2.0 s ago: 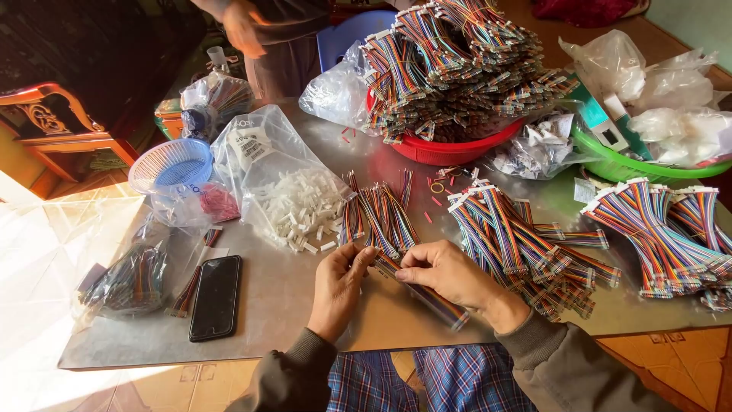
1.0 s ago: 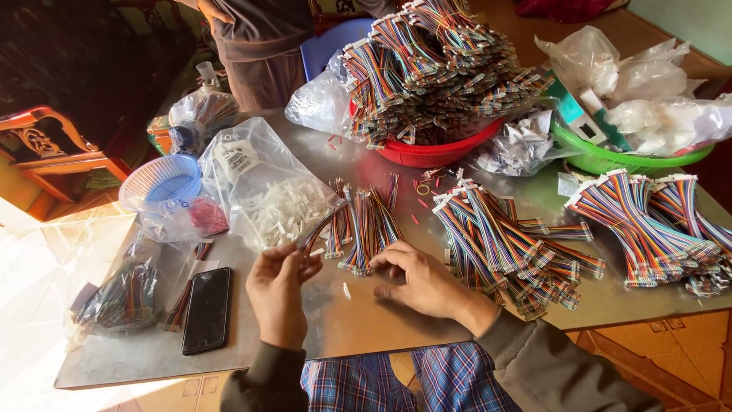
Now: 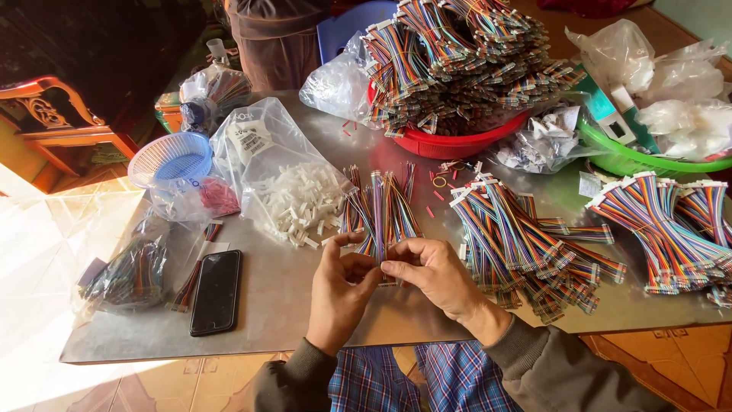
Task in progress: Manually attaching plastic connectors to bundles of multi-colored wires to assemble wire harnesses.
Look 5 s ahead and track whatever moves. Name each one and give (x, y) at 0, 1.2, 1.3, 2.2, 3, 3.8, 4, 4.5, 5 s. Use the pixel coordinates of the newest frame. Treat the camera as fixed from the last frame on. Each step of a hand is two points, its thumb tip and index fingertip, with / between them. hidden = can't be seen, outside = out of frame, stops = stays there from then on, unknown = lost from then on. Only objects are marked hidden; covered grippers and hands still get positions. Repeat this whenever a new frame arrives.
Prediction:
multi-colored wire bundle: (380, 229) (416, 251) (423, 257) (414, 254) (415, 292) (416, 305) (420, 305) (422, 286) (426, 296)
left hand: (379, 269)/(364, 245) (406, 291)/(394, 252) (411, 300)/(403, 259) (404, 281)/(399, 293) (392, 265)/(391, 268) (388, 263)/(385, 272) (390, 266)/(386, 271) (383, 260)/(375, 274) (383, 260)/(377, 278)
right hand: (382, 267)/(381, 266) (406, 242)/(406, 236) (417, 232)/(419, 228) (395, 260)/(396, 257) (394, 266)/(399, 268) (385, 282)/(393, 289) (388, 286)/(396, 292) (389, 276)/(386, 273) (386, 270)/(381, 269)

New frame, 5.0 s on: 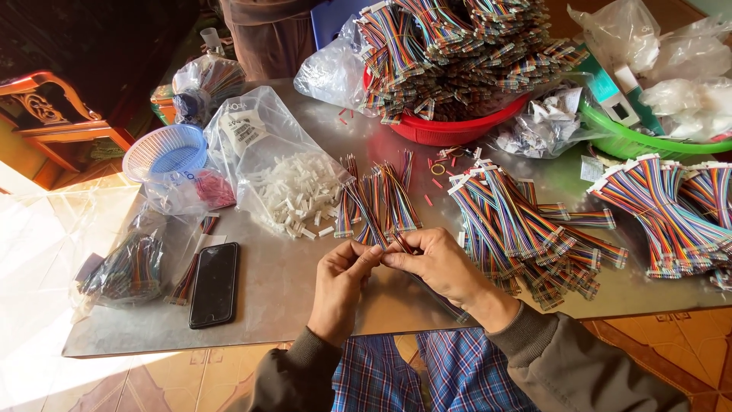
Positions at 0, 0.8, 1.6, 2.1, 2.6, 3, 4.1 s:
multi-colored wire bundle: (423, 284) (439, 266) (425, 269) stops
left hand: (379, 248)/(373, 267) (361, 252)/(357, 241) (378, 248)/(381, 235) (379, 250)/(383, 239) (381, 258)/(383, 239) stops
right hand: (383, 259)/(377, 258) (399, 246)/(405, 251) (388, 257)/(396, 265) (394, 259)/(404, 267) (393, 262)/(402, 267) (394, 255)/(401, 267) (391, 255)/(390, 264)

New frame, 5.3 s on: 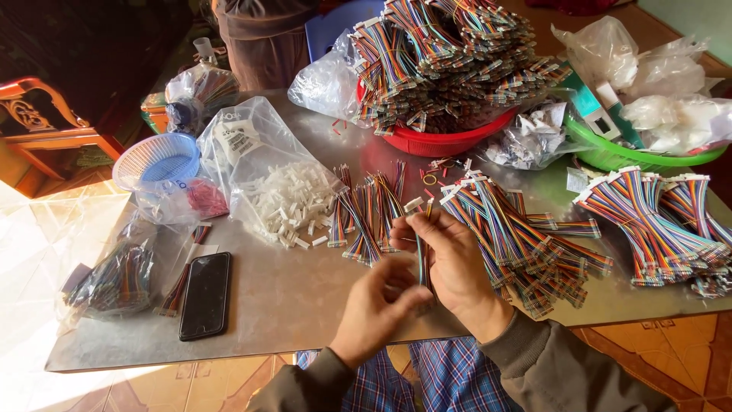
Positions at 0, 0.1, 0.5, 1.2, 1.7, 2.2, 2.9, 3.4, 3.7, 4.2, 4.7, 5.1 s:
multi-colored wire bundle: (422, 254) (422, 254) (375, 228) (394, 238) (417, 286) (415, 304) (425, 292) (421, 285) (423, 284) (429, 300) stops
white plastic connector: (413, 204) (414, 201) (360, 176) (385, 184) (377, 238) hidden hidden hidden (377, 259) stops
left hand: (431, 293)/(419, 267) (429, 302)/(409, 313) (390, 268)/(378, 287) (404, 286)/(397, 297) (388, 263)/(373, 265) (386, 263)/(380, 264) (382, 259)/(380, 266) (383, 255)/(382, 249) (380, 262)/(382, 256) (373, 255)/(377, 250) (375, 255)/(379, 249) (381, 266)/(380, 251)
right hand: (415, 221)/(412, 222) (415, 218)/(412, 221) (382, 263)/(384, 264) (398, 245)/(397, 241) (400, 243)/(404, 250) (381, 274)/(380, 276) (391, 269)/(391, 271) (389, 257)/(387, 262) (391, 254)/(392, 259) (389, 256)/(387, 260) (393, 257)/(392, 263) (394, 255)/(395, 263)

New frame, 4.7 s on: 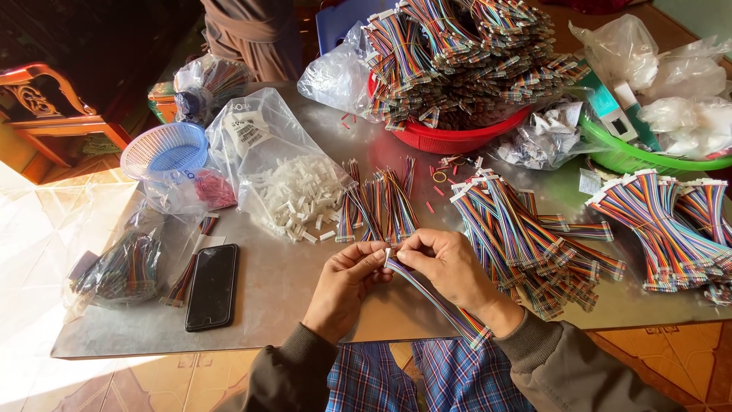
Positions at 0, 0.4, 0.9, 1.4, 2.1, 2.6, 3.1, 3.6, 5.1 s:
multi-colored wire bundle: (438, 300) (441, 303) (443, 304) (437, 290) (437, 288) (437, 286) (434, 287) (430, 294) (448, 251)
white plastic connector: (388, 257) (391, 253) (392, 253) (389, 252) (389, 253) (391, 252) hidden hidden (414, 200)
left hand: (384, 252)/(388, 246) (390, 263)/(389, 248) (390, 262)/(389, 248) (389, 261)/(386, 249) (388, 262)/(386, 250) (391, 261)/(389, 249) (389, 255)/(393, 265) (380, 249)/(381, 258) (347, 251)/(360, 236)
right hand: (402, 254)/(401, 260) (404, 253)/(404, 261) (406, 253)/(407, 262) (404, 253)/(401, 261) (398, 257)/(394, 263) (400, 254)/(397, 262) (394, 255)/(399, 268) (392, 260)/(396, 270) (430, 228)/(436, 241)

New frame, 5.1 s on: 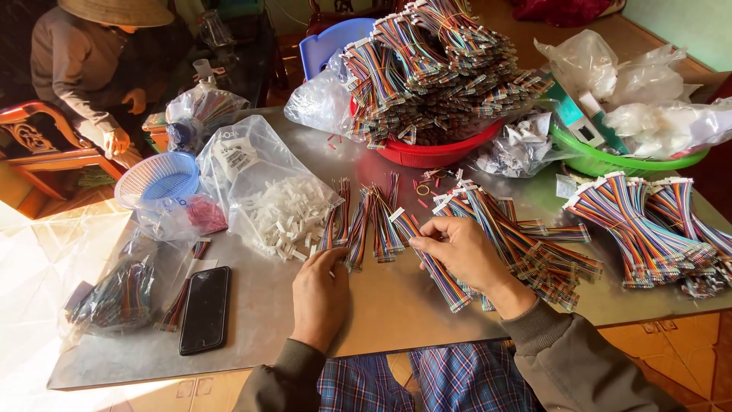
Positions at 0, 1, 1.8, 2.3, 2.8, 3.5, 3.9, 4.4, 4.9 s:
multi-colored wire bundle: (328, 232) (370, 239) (380, 237) (376, 243) (373, 234) (395, 246) (403, 257) (419, 284) (413, 315)
left hand: (335, 267)/(347, 252) (373, 280)/(357, 259) (378, 283)/(363, 266) (377, 280)/(377, 290) (372, 278)/(373, 291) (380, 282)/(385, 287) (391, 297)/(390, 303) (395, 291)/(395, 284) (380, 282)/(376, 288)
right hand: (412, 240)/(418, 252) (375, 284)/(375, 282) (376, 270)/(378, 277) (395, 241)/(389, 266) (373, 275)/(378, 284) (375, 278)/(375, 277) (393, 257)/(395, 252) (401, 250)/(404, 248) (376, 295)/(379, 297)

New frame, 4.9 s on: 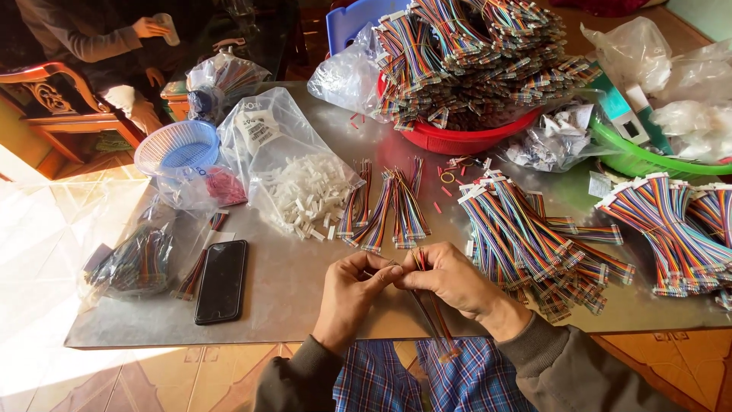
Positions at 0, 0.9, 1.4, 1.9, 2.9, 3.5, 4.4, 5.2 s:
multi-colored wire bundle: (432, 304) (450, 283) (448, 280) (445, 275) (447, 275) (452, 277) (447, 276) (445, 282)
left hand: (401, 269)/(395, 274) (332, 234)/(323, 231) (333, 237)/(327, 234) (389, 245)/(391, 235) (394, 248)/(398, 239) (399, 259)/(403, 242) stops
right hand: (395, 281)/(398, 284) (406, 255)/(410, 260) (407, 257)/(412, 264) (410, 250)/(408, 259) (409, 252)/(408, 258) (414, 259)/(419, 270) (413, 258)/(415, 264) (406, 264)/(406, 265)

